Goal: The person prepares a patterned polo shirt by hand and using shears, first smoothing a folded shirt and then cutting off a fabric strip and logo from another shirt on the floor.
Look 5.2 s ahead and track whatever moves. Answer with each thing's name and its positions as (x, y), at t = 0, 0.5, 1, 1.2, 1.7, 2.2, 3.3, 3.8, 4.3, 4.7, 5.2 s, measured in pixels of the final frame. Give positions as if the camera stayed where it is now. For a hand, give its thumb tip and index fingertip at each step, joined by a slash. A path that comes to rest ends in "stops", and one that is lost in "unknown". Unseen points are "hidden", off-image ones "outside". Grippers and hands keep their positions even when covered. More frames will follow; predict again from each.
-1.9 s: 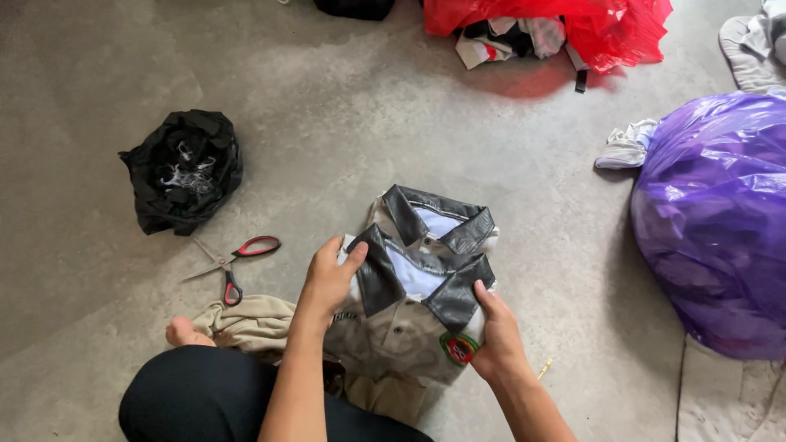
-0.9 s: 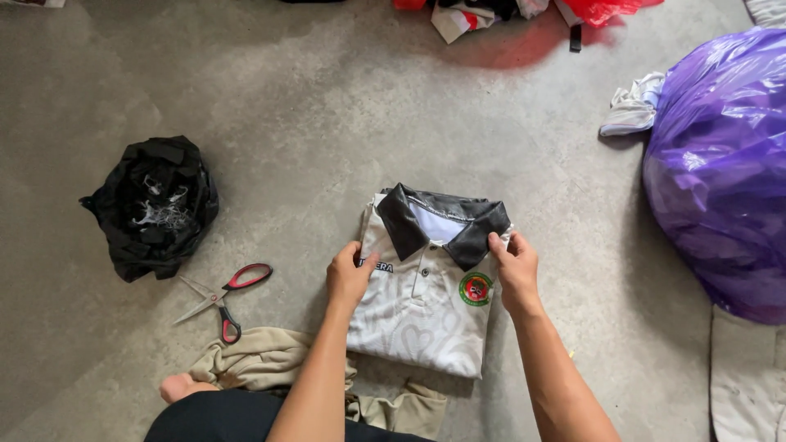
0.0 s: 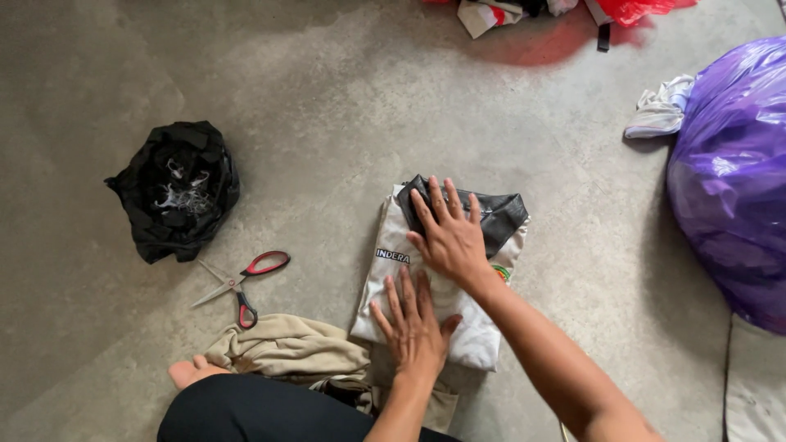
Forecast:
left hand: (459, 315)/(419, 274) (456, 320)/(419, 282) (459, 327)/(419, 282) (459, 334)/(423, 286) (424, 312)/(366, 302) (423, 315)/(366, 294) outside (182, 424)/(165, 414) (281, 420)/(237, 402) (236, 420)/(223, 415) outside
right hand: (406, 234)/(413, 192) (410, 228)/(413, 190) (454, 306)/(480, 268) (457, 305)/(488, 269) (459, 318)/(492, 279) (426, 344)/(442, 301) (236, 411)/(239, 377) outside/(107, 409) (224, 345)/(235, 284) (197, 340)/(207, 295) outside

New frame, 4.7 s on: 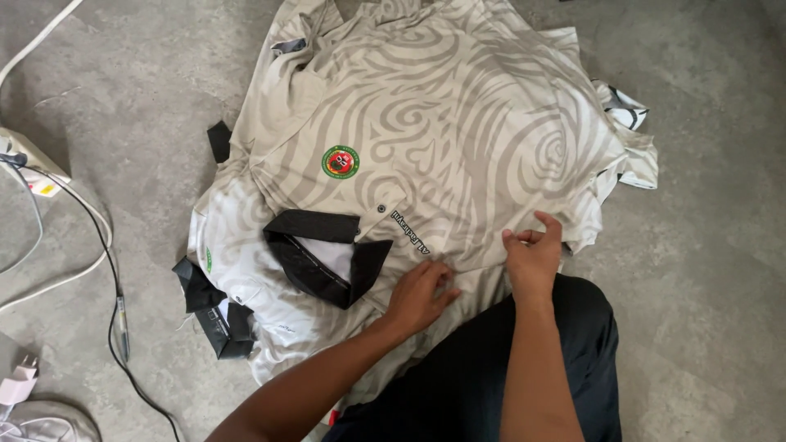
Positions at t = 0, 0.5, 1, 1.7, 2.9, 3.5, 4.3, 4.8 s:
swirl-patterned long-sleeve polo shirt with black collar: (430, 160) (268, 167) (196, 175) (195, 181) (149, 269) (316, 164) (311, 156) (306, 158)
left hand: (457, 292)/(448, 279) (361, 253)/(359, 243) (270, 264)/(262, 277) (196, 295)/(184, 276) (171, 337)/(164, 321) (260, 245)/(268, 234) (275, 238)/(258, 192) (272, 206)/(245, 188)
right hand: (510, 231)/(540, 216) (380, 201)/(378, 191) (330, 187)/(335, 183) (340, 162)/(341, 160) (324, 146)/(311, 127) (450, 151)/(458, 136) (361, 159)/(356, 134) (352, 150)/(353, 127)

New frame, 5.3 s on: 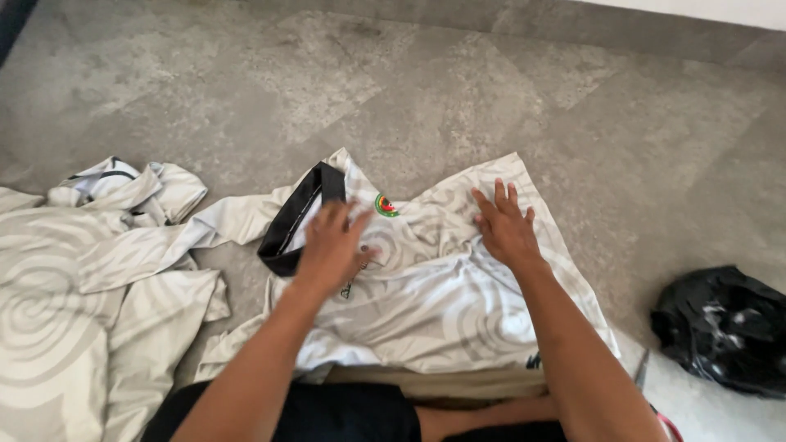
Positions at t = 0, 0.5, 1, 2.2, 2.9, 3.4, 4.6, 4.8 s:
swirl-patterned long-sleeve polo shirt with black collar: (424, 270) (429, 258) (433, 246) (457, 266) (441, 268) (407, 256) (402, 248) (404, 248)
scissors with red and black handles: (647, 393) (647, 393) (647, 393) (694, 433) (660, 397) (524, 300) (499, 326) (506, 327)
left hand: (374, 253)/(371, 214) (335, 147)/(326, 137) (369, 288)/(373, 239) (598, 367)/(603, 352) (507, 328)/(515, 303) (433, 314)/(434, 306) (436, 307)/(439, 304) (439, 304)/(438, 300)
right hand: (479, 216)/(474, 193) (498, 183)/(500, 162) (502, 242)/(504, 210) (637, 432)/(683, 428) (627, 402)/(635, 378) (481, 305)/(511, 289) (486, 349)/(505, 326) (490, 347)/(507, 327)

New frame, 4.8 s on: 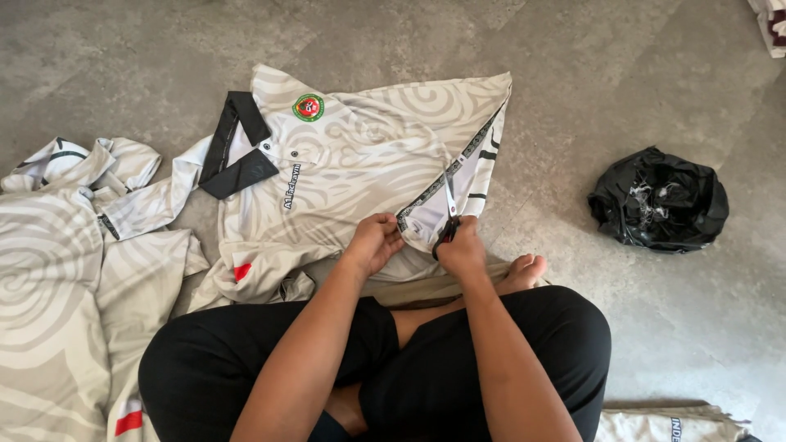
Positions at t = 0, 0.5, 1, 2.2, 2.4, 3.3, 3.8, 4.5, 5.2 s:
scissors with red and black handles: (451, 215) (444, 223) (427, 248) (418, 258) (418, 256) (419, 257) (421, 254) (420, 251) (454, 226)
left hand: (398, 220)/(397, 217) (413, 233)/(409, 212) (404, 228)/(404, 222) (389, 209)/(390, 203) (386, 207)/(387, 206) (391, 214)/(393, 211) (389, 214)/(391, 211) (389, 214)/(391, 212) (398, 209)/(403, 208)
right hand: (446, 243)/(459, 225) (436, 241)/(449, 229) (417, 274)/(433, 262) (413, 288)/(432, 272) (415, 288)/(434, 270) (415, 288)/(434, 275) (422, 287)/(438, 271) (425, 284)/(438, 266) (435, 228)/(434, 233)

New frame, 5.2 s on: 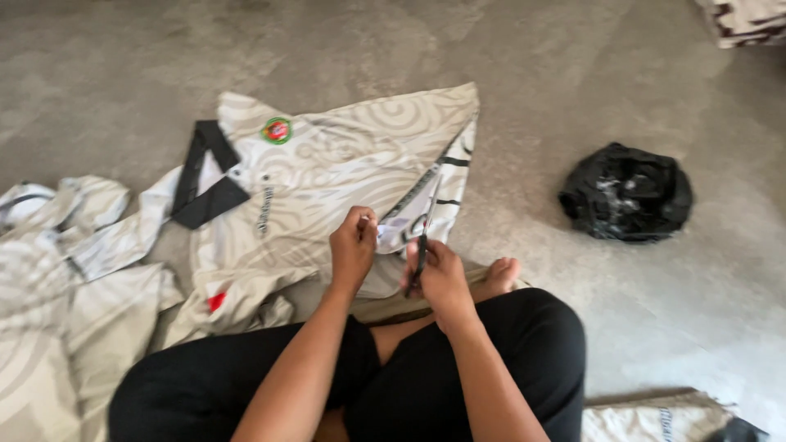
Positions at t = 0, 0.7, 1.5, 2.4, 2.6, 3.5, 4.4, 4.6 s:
swirl-patterned long-sleeve polo shirt with black collar: (325, 190) (421, 179) (421, 179) (326, 203) stops
scissors with red and black handles: (424, 239) (606, 251) (598, 233) (442, 225) (431, 223) (473, 228) stops
left hand: (371, 226)/(375, 225) (634, 191)/(636, 196) (589, 188)/(596, 171) (381, 247)/(377, 236) (385, 246)/(376, 232) (381, 246)/(370, 226) (384, 246)/(377, 238) (379, 235)/(380, 241)
right hand: (406, 243)/(408, 248) (624, 247)/(603, 241) (601, 226)/(584, 222) (421, 223)/(448, 214) (401, 241)/(433, 221) (444, 239)/(469, 236) (444, 235)/(465, 234) (444, 226)/(464, 225)

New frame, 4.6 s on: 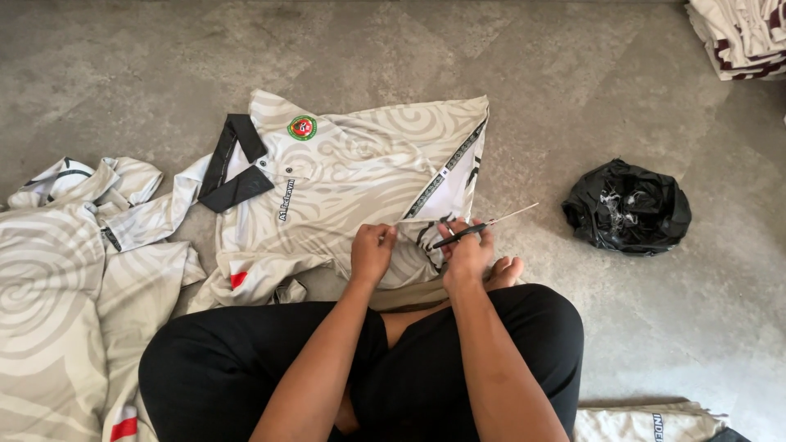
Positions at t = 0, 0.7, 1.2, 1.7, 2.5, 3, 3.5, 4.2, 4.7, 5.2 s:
scissors with red and black handles: (481, 226) (473, 218) (468, 222) (462, 229) (480, 228) (420, 222) (446, 245) (466, 225) (486, 157) (484, 142)
left hand: (394, 228)/(394, 234) (396, 225)/(399, 227) (391, 225)/(396, 237) (402, 236)/(402, 232) (397, 246)/(406, 230) (396, 240)/(406, 220) (421, 250)/(411, 226) (417, 259)/(419, 242) (409, 266)/(422, 241) (427, 269)/(429, 264)
right hand: (457, 221)/(475, 222) (447, 218)/(474, 211) (447, 220)/(470, 221) (450, 223)/(471, 227) (462, 242)/(485, 235) (416, 248)/(440, 223) (428, 256)/(451, 243) (445, 229)/(469, 230) (457, 166)/(491, 160) (475, 167)/(492, 151)

